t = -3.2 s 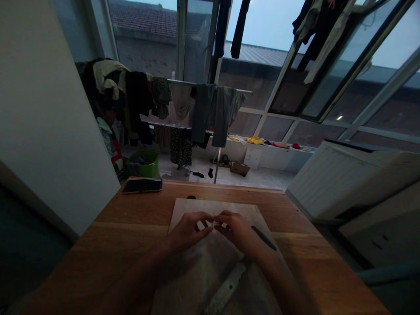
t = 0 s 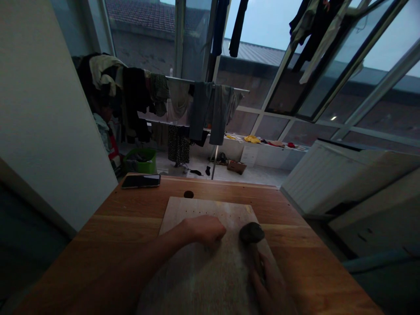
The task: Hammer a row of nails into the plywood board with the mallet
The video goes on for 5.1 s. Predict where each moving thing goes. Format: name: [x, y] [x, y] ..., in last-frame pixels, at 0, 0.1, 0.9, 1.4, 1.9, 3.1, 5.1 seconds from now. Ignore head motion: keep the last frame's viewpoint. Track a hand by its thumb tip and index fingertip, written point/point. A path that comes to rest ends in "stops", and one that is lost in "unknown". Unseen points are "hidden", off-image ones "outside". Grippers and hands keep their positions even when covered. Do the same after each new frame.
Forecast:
mallet with white handle: [255, 257] [256, 258] [265, 256] [262, 252] [258, 232] [261, 244] [247, 233]
left hand: [213, 244]/[215, 243] [219, 239]/[224, 237] [240, 217]/[242, 216] [239, 217]/[242, 215] [239, 217]/[241, 216] [217, 256]/[213, 250] [231, 215]/[235, 209]
right hand: [253, 266]/[253, 246] [254, 266]/[253, 246] [263, 259]/[261, 250] [257, 251]/[253, 246] [252, 227]/[253, 236] [254, 241]/[251, 233] [245, 232]/[243, 226]

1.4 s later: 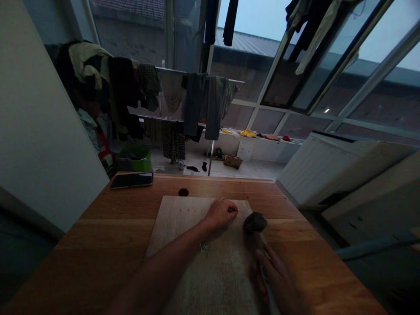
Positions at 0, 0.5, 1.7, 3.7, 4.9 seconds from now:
mallet with white handle: [260, 249] [256, 230] [258, 241] [244, 231] [245, 242]
left hand: [236, 214]/[238, 212] [236, 213]/[238, 212] [213, 256]/[210, 250] [228, 212]/[231, 206] [208, 242]/[208, 243]
right hand: [255, 249]/[250, 243] [250, 225]/[250, 234] [252, 239]/[248, 230] [242, 230]/[240, 223] [239, 236]/[238, 234]

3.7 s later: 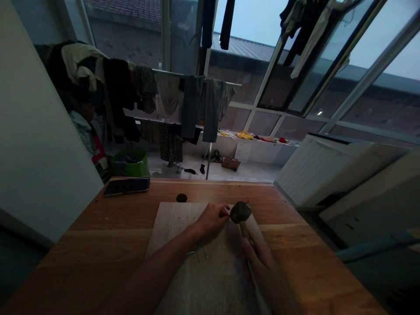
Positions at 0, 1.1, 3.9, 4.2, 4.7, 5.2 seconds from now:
mallet with white handle: [247, 240] [249, 252] [244, 256] stops
left hand: [228, 218]/[232, 212] [208, 252]/[209, 253] [201, 237]/[200, 226] [203, 241]/[208, 233] [203, 241]/[206, 240] [208, 210]/[212, 212]
right hand: [245, 239]/[242, 229] [241, 244]/[240, 242] [244, 275]/[240, 251] [241, 266]/[244, 240] [240, 270]/[243, 242] [241, 266]/[244, 240]

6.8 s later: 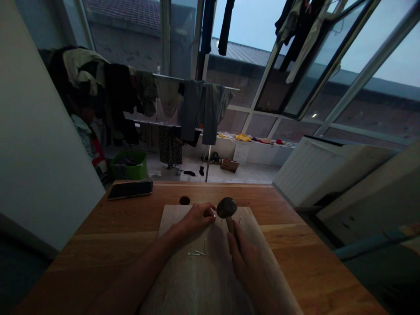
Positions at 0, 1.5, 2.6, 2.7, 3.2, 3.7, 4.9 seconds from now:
mallet with white handle: hidden [236, 257] [236, 256] [236, 256] [221, 234] [228, 244] [233, 255]
small steel nail: hidden [206, 210] [206, 218] [206, 218] [206, 217] [207, 218] [205, 220]
left hand: [214, 220]/[217, 213] [207, 212]/[208, 209] [204, 219]/[208, 219] [205, 220]/[208, 219] [205, 220]/[208, 213] [206, 223]/[210, 212] [205, 216]/[206, 214]

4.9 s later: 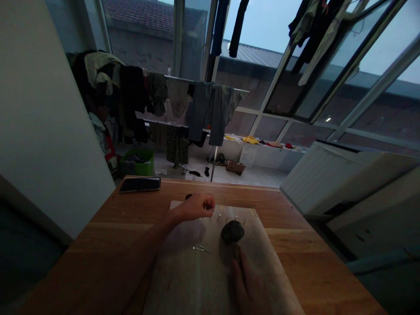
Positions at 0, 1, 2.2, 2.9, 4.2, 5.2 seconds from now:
mallet with white handle: [237, 255] [229, 241] [228, 251] [229, 250] [209, 231] [226, 252]
small steel nail: [205, 249] [205, 249] hidden [195, 214] stops
small steel nail: [198, 249] [198, 249] [198, 249] [198, 249] [198, 249] [189, 216]
left hand: [211, 214]/[212, 213] [203, 218]/[208, 210] [197, 246]/[198, 244] [191, 218]/[192, 221] [196, 217]/[197, 220] [182, 223]/[184, 223]
right hand: [235, 262]/[234, 246] [229, 244]/[225, 228] [229, 255]/[227, 241] [229, 255]/[227, 242] [206, 233]/[204, 221] [226, 257]/[223, 242]

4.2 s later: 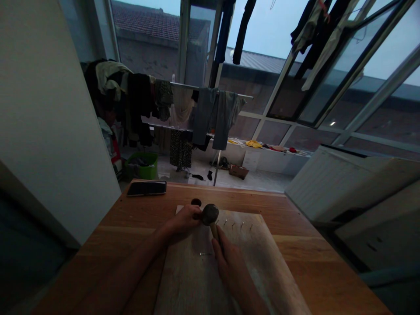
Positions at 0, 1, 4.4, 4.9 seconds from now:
mallet with white handle: [217, 237] [234, 258] [322, 285] [322, 285]
plywood board: [222, 259] [222, 259] [289, 276] [289, 278]
small steel nail: [205, 255] [196, 221] hidden hidden
left hand: [202, 222]/[203, 225] [189, 227]/[191, 227] [258, 285]/[252, 259] [260, 277]/[251, 252]
right hand: [214, 238]/[211, 226] [234, 264]/[231, 248] unknown

